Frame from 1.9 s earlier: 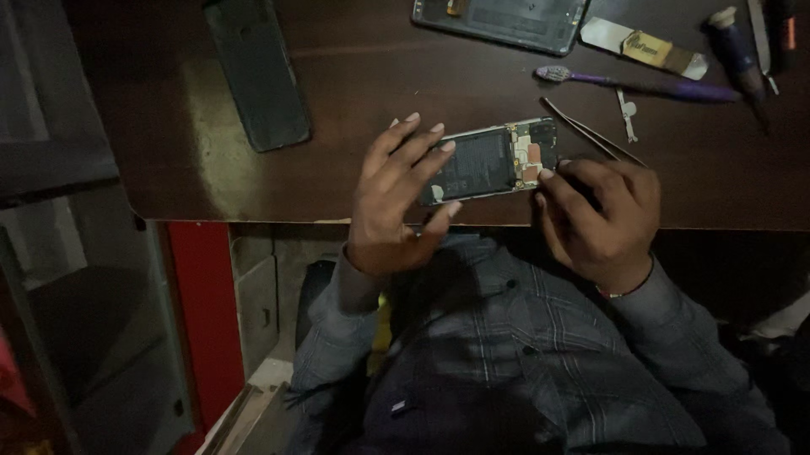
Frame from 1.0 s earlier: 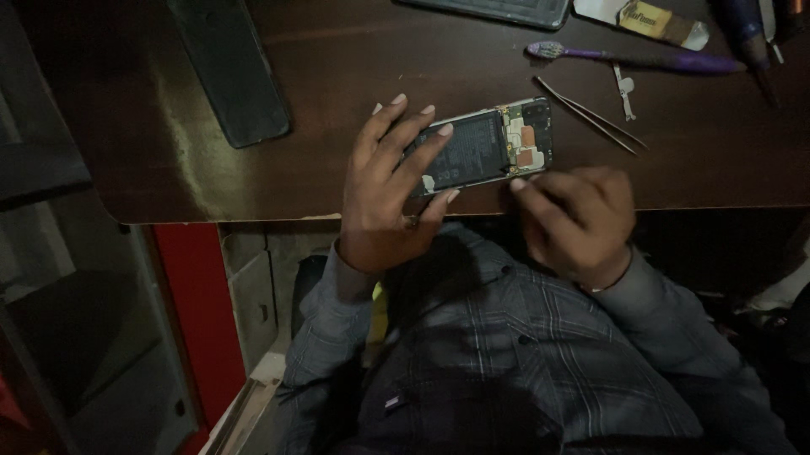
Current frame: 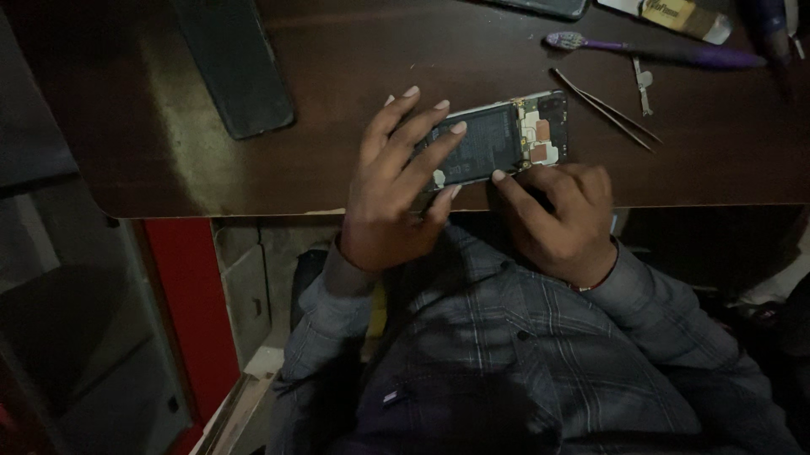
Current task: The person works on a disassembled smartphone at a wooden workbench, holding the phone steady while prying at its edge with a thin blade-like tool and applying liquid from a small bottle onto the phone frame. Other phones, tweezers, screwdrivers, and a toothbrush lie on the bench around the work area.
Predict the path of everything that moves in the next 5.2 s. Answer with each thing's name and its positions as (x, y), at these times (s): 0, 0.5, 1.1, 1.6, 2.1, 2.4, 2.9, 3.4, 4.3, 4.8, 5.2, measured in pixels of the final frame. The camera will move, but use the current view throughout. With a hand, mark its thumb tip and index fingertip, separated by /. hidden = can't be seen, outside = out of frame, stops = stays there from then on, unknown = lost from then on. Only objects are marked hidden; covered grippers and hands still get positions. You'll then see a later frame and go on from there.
opened smartphone with exposed battery: (494, 140) (489, 143) (514, 141) (520, 140) (517, 142) (519, 140) (518, 141) (520, 144) (520, 145) (525, 138) (536, 130)
left hand: (450, 186)/(458, 134) (445, 181)/(459, 130) (466, 183)/(486, 127) (471, 179)/(511, 148) (476, 184)/(508, 149) (479, 181)/(509, 150) (480, 183)/(509, 150) (483, 183)/(511, 149) (478, 187)/(510, 153) (532, 199)/(549, 162) (557, 189)/(570, 150)
right hand: (503, 193)/(496, 176) (498, 196)/(489, 178) (526, 197)/(525, 177) (562, 195)/(556, 174) (553, 189)/(556, 163) (557, 187)/(560, 157) (558, 190)/(552, 167) (554, 187)/(559, 156) (555, 183)/(561, 157) (582, 178)/(586, 156) (583, 175)/(594, 152)

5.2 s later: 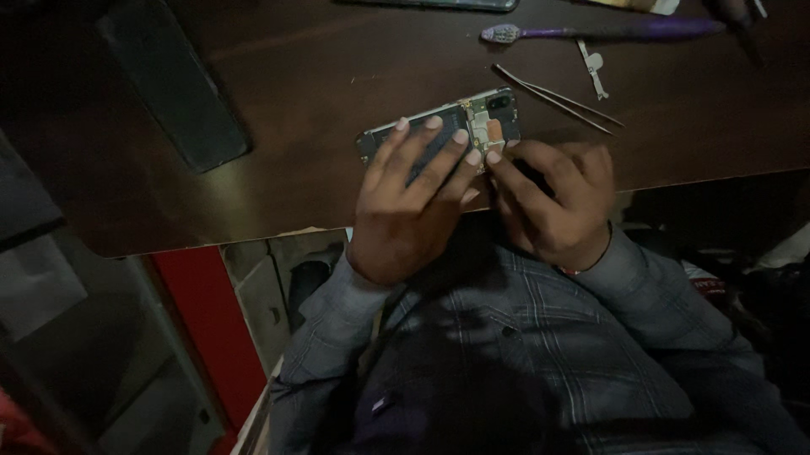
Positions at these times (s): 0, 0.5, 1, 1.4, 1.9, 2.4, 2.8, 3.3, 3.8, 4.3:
opened smartphone with exposed battery: (439, 138) (446, 136) (445, 137) (449, 139) (449, 148) (447, 151) (447, 151) (441, 156) (450, 162) (457, 156)
left hand: (472, 193)/(471, 156) (479, 183)/(474, 151) (483, 185)/(479, 150) (476, 187)/(483, 153) (488, 199)/(480, 155) (484, 200)/(472, 160) (482, 203)/(477, 163) (469, 208)/(468, 168) (490, 213)/(483, 170) (520, 222)/(494, 164)
right hand: (496, 176)/(494, 155) (503, 171)/(500, 154) (499, 175)/(500, 158) (503, 177)/(502, 156) (506, 186)/(501, 161) (499, 190)/(493, 165) (499, 195)/(493, 162) (501, 208)/(488, 178) (528, 202)/(524, 171) (535, 189)/(525, 162)

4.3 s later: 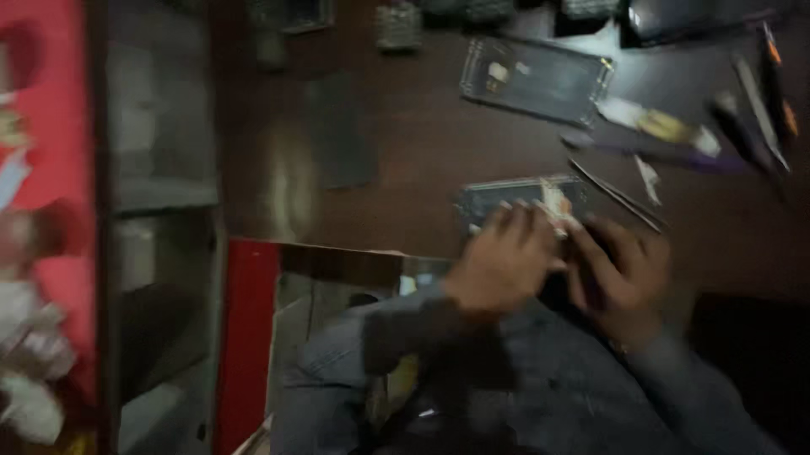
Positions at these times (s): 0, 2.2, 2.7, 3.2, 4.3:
opened smartphone with exposed battery: (525, 207) hidden hidden (490, 208) (500, 207)
metal tweezers: (615, 195) hidden hidden hidden (619, 210)
left hand: (562, 260)/(550, 216) (469, 234)/(465, 180) (477, 221)/(476, 178) (465, 236)/(458, 195) (476, 242)/(476, 199)

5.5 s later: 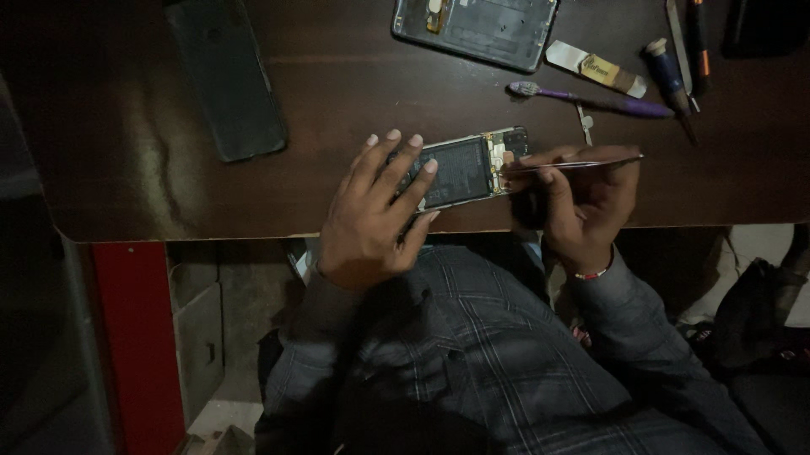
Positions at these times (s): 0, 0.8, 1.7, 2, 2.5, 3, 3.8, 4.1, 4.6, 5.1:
metal tweezers: (572, 164) (569, 175) (566, 172) (568, 137) (562, 149) (560, 151) (551, 155) (551, 151) (556, 185) (558, 184)
right hand: (550, 166)/(572, 153) (546, 174)/(571, 162) (543, 173)/(561, 159) (544, 145)/(562, 134) (535, 151)/(557, 137) (533, 150)/(558, 137) (523, 154)/(549, 146) (526, 154)/(547, 145) (533, 185)/(553, 172) (532, 184)/(558, 171)

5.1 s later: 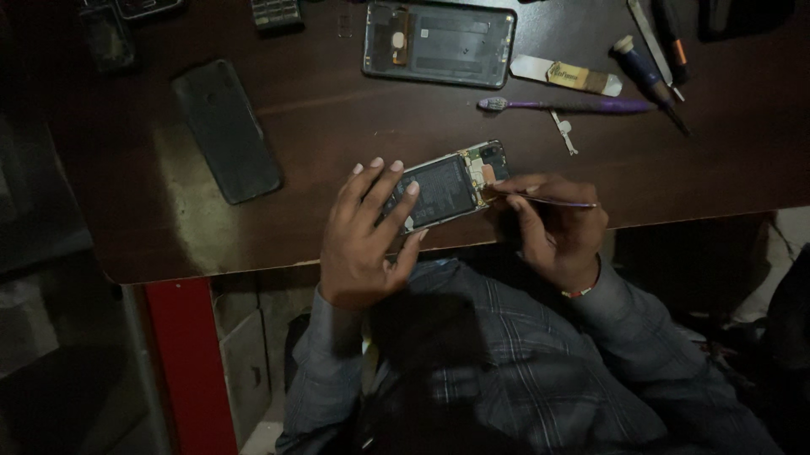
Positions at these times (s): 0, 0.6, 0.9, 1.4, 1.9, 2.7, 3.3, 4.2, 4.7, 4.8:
metal tweezers: (542, 198) (544, 198) (545, 195) (544, 193) (543, 194) (545, 203) (558, 150) (533, 134) stops
left hand: (420, 231)/(414, 189) (419, 231)/(415, 187) (420, 232)/(415, 188) (421, 232)/(416, 188) (423, 234)/(416, 189) (423, 234)/(416, 191) (429, 238)/(408, 181) (432, 250)/(381, 162) (426, 243)/(374, 168) (426, 245)/(374, 172)
right hand: (517, 200)/(538, 186) (520, 199)/(538, 187) (524, 199)/(542, 184) (522, 197)/(538, 184) (523, 195)/(545, 186) (521, 205)/(542, 196) (578, 190)/(576, 162) (606, 141)/(619, 130) (549, 66)/(541, 56) (549, 60)/(548, 45)

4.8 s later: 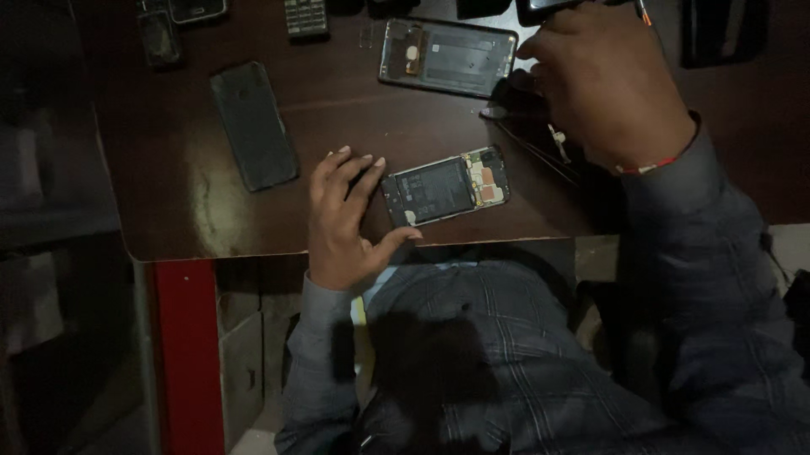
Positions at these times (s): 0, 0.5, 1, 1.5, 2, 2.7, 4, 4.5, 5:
small metal bracket: (558, 140) (558, 140) (530, 154) (501, 167) (472, 181) stops
left hand: (422, 235)/(379, 165) (424, 233)/(386, 164) (425, 233)/(384, 166) (424, 235)/(384, 167) (424, 237)/(385, 169) (425, 239)/(385, 171) stops
right hand: (537, 74)/(536, 61) (578, 151)/(590, 139) (560, 143)/(578, 132) (568, 150)/(574, 136) (489, 182)/(488, 175) (478, 177)/(484, 172) (504, 190)/(504, 169) (490, 201)/(473, 182) (490, 203)/(472, 178)

